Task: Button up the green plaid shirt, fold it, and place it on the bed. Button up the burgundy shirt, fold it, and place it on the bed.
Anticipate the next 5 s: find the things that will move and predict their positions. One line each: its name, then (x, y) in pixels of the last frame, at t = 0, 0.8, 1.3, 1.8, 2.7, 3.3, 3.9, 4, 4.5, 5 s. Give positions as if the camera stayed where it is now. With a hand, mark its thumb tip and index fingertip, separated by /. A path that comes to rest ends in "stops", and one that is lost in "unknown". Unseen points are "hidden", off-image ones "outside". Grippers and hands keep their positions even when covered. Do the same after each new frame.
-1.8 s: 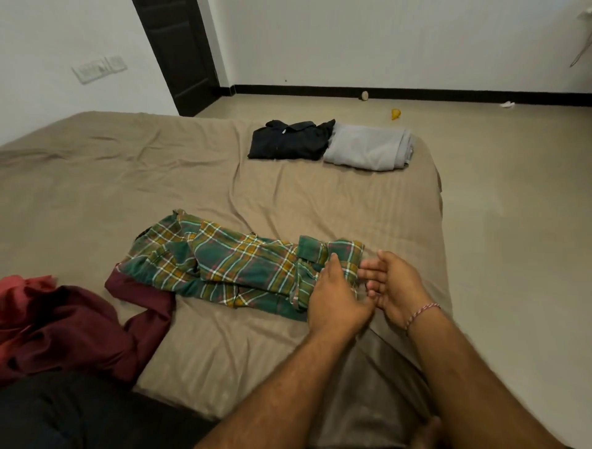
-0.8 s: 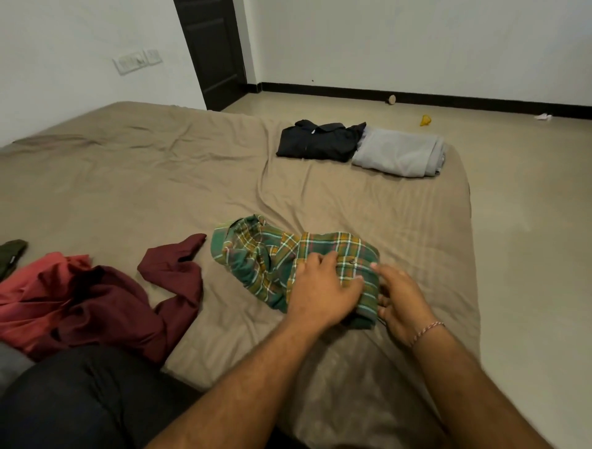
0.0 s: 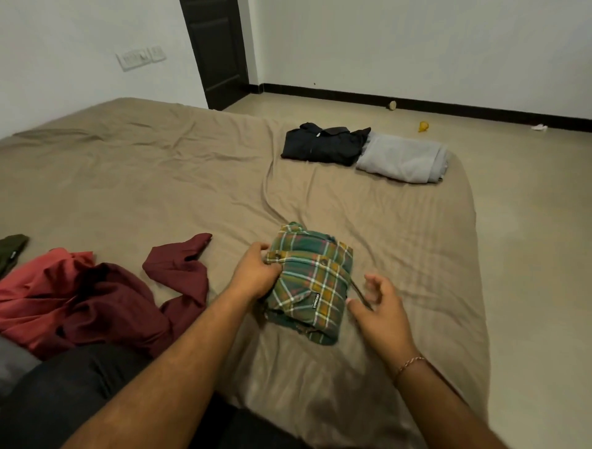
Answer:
green plaid shirt: (310, 282) (292, 258) (301, 292) (402, 215) (425, 200) (432, 192) stops
burgundy shirt: (125, 307) (125, 307) (125, 307) (125, 307) (125, 307) (125, 307) (115, 312) (112, 312) (92, 311) (171, 310)
left hand: (284, 269)/(277, 255) (228, 251)/(256, 263) (280, 284)/(283, 276) (387, 189)/(387, 186) (415, 177)/(408, 166) (200, 234)/(206, 219) (221, 241)/(229, 229) (215, 259)/(211, 229) (176, 372)/(173, 357) (387, 185)/(399, 187)
right hand: (346, 299)/(362, 276) (293, 318)/(272, 263) (294, 309)/(323, 265) (430, 197)/(451, 183) (440, 177)/(456, 164) (231, 246)/(241, 217) (223, 265)/(207, 260) (227, 270)/(217, 263) (295, 255)/(291, 248) (359, 256)/(343, 246)

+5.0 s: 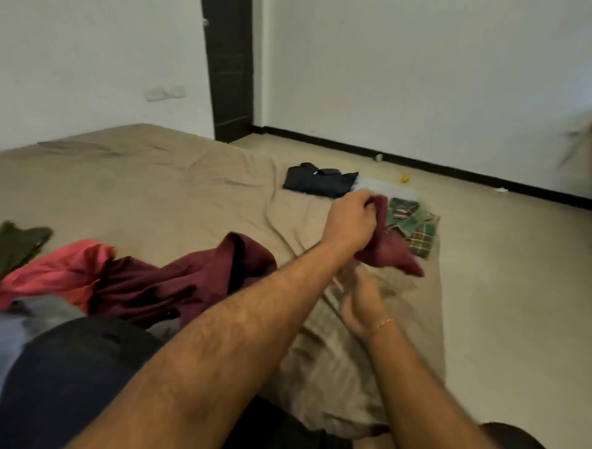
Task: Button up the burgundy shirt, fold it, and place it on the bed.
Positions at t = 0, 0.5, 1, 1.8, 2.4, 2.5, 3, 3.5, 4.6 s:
burgundy shirt: (208, 278) (261, 314) (259, 327) (272, 328) (271, 334) (271, 337) (274, 322) (289, 160) (324, 182)
left hand: (368, 206)/(377, 209) (282, 297)/(282, 274) (270, 296)/(275, 280) (254, 272)/(261, 256) (232, 246)/(233, 236) (226, 261)/(222, 246) (191, 242)/(200, 238) outside (252, 15)/(261, 20)
right hand: (346, 257)/(335, 248) (389, 277)/(389, 276) (347, 290)/(382, 284) (338, 309)/(339, 298) (319, 311)/(325, 302) (318, 308)/(326, 303) (343, 280)/(344, 283) outside (439, 52)/(438, 60)

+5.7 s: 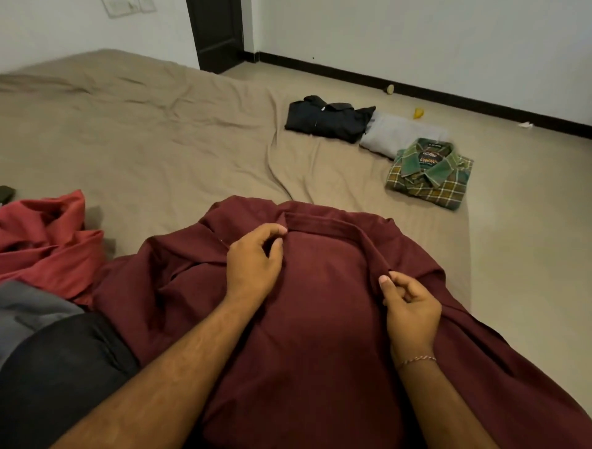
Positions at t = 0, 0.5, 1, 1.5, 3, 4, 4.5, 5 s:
burgundy shirt: (314, 324) (317, 333) (311, 334) (311, 337) (316, 345) stops
left hand: (278, 241)/(285, 231) (299, 266)/(299, 262) (305, 270)/(306, 269) (313, 278)/(314, 279) (320, 279)/(321, 281) (323, 285)/(322, 286) (316, 282)/(316, 286) (321, 287)/(319, 289)
right hand: (383, 279)/(385, 275) (368, 286)/(368, 285) (347, 284)/(352, 283) (327, 289)/(329, 285) (328, 293)/(327, 283) (323, 294)/(324, 287) (322, 293)/(324, 289) (324, 294)/(329, 302)

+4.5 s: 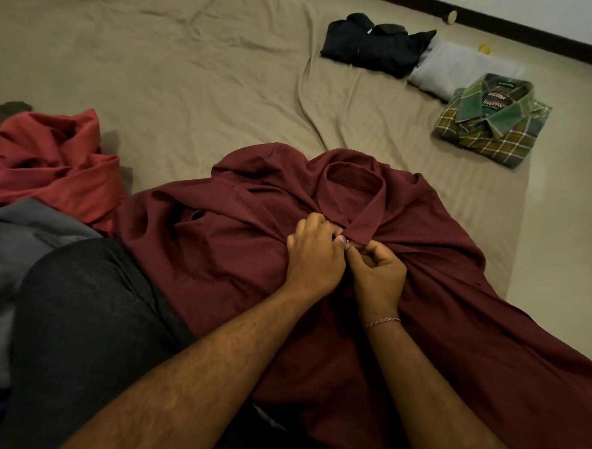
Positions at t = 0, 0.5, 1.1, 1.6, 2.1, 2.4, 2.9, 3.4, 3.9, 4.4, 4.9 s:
burgundy shirt: (333, 301) (334, 301) (333, 302) (333, 304) (332, 303) (335, 304) (334, 248) (343, 308) (353, 311) (352, 317) (351, 321)
left hand: (341, 233)/(340, 238) (345, 239)/(343, 241) (351, 244)/(345, 239) (350, 237)/(353, 248) (350, 235)/(371, 212) (342, 238)/(373, 206) (343, 101)/(356, 95) (358, 233)/(359, 227) (373, 248)/(372, 246) (372, 247)/(369, 247) (371, 255)/(367, 257)
right hand: (346, 245)/(348, 242) (348, 247)/(352, 256) (348, 251)/(353, 261) (357, 247)/(357, 243) (356, 243)/(373, 205) (375, 238)/(380, 220) (428, 132)/(427, 140) (392, 259)/(385, 265) (395, 263)/(389, 253) (406, 259)/(394, 250) (396, 262)/(385, 252)

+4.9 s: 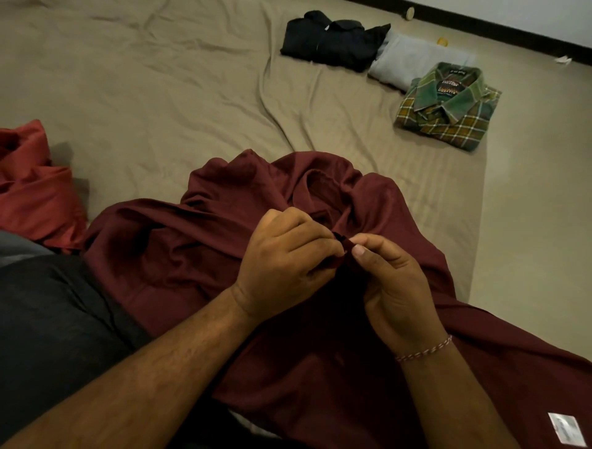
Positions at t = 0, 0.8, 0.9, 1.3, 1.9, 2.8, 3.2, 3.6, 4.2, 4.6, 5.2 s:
burgundy shirt: (319, 313) (316, 311) (315, 313) (314, 314) (313, 314) (304, 295) (306, 244) (289, 278) (310, 288) (315, 286) (312, 282)
left hand: (334, 245)/(332, 247) (332, 256)/(331, 248) (333, 255)/(327, 250) (327, 251)/(315, 247) (326, 257)/(312, 253) (269, 194)/(272, 187) (243, 108)/(251, 82) (272, 171)/(274, 164) (334, 225)/(332, 227) (331, 230)/(331, 230) (337, 239)/(333, 221)
right hand: (357, 249)/(347, 241) (342, 260)/(340, 251) (342, 258)/(341, 249) (343, 251)/(345, 244) (337, 257)/(341, 256) (380, 250)/(379, 249) (428, 67)/(437, 77) (346, 242)/(345, 244) (359, 239)/(351, 229) (351, 238)/(348, 225) (345, 240)/(338, 226)

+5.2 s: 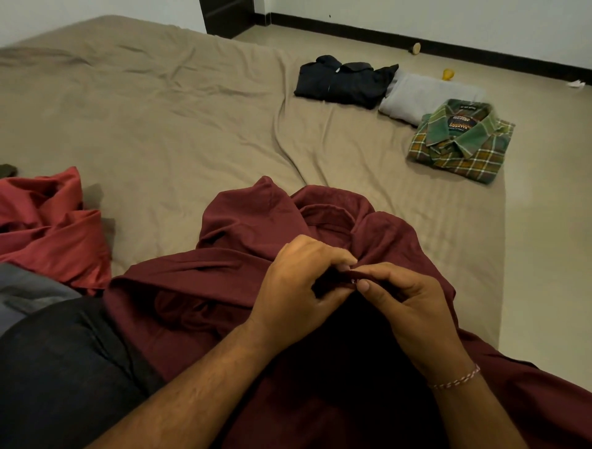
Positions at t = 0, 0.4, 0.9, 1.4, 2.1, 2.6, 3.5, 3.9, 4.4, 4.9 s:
burgundy shirt: (328, 329) (329, 329) (330, 332) (319, 334) (316, 326) (317, 328) (337, 334) (338, 337) stops
left hand: (353, 283)/(349, 265) (350, 284)/(341, 279) (337, 280)/(326, 280) (303, 253)/(301, 252) (248, 183)/(253, 173) (284, 212)/(286, 206) (324, 244)/(327, 243) (345, 259)/(345, 261) (350, 264)/(350, 265) (350, 266)/(350, 269)
right hand: (362, 285)/(354, 269) (359, 284)/(359, 275) (347, 284)/(353, 282) (357, 282)/(363, 283) (367, 203)/(373, 213) (365, 264)/(362, 272) (391, 257)/(381, 270) (377, 275)/(368, 260) (373, 274)/(371, 263) (370, 274)/(369, 262)

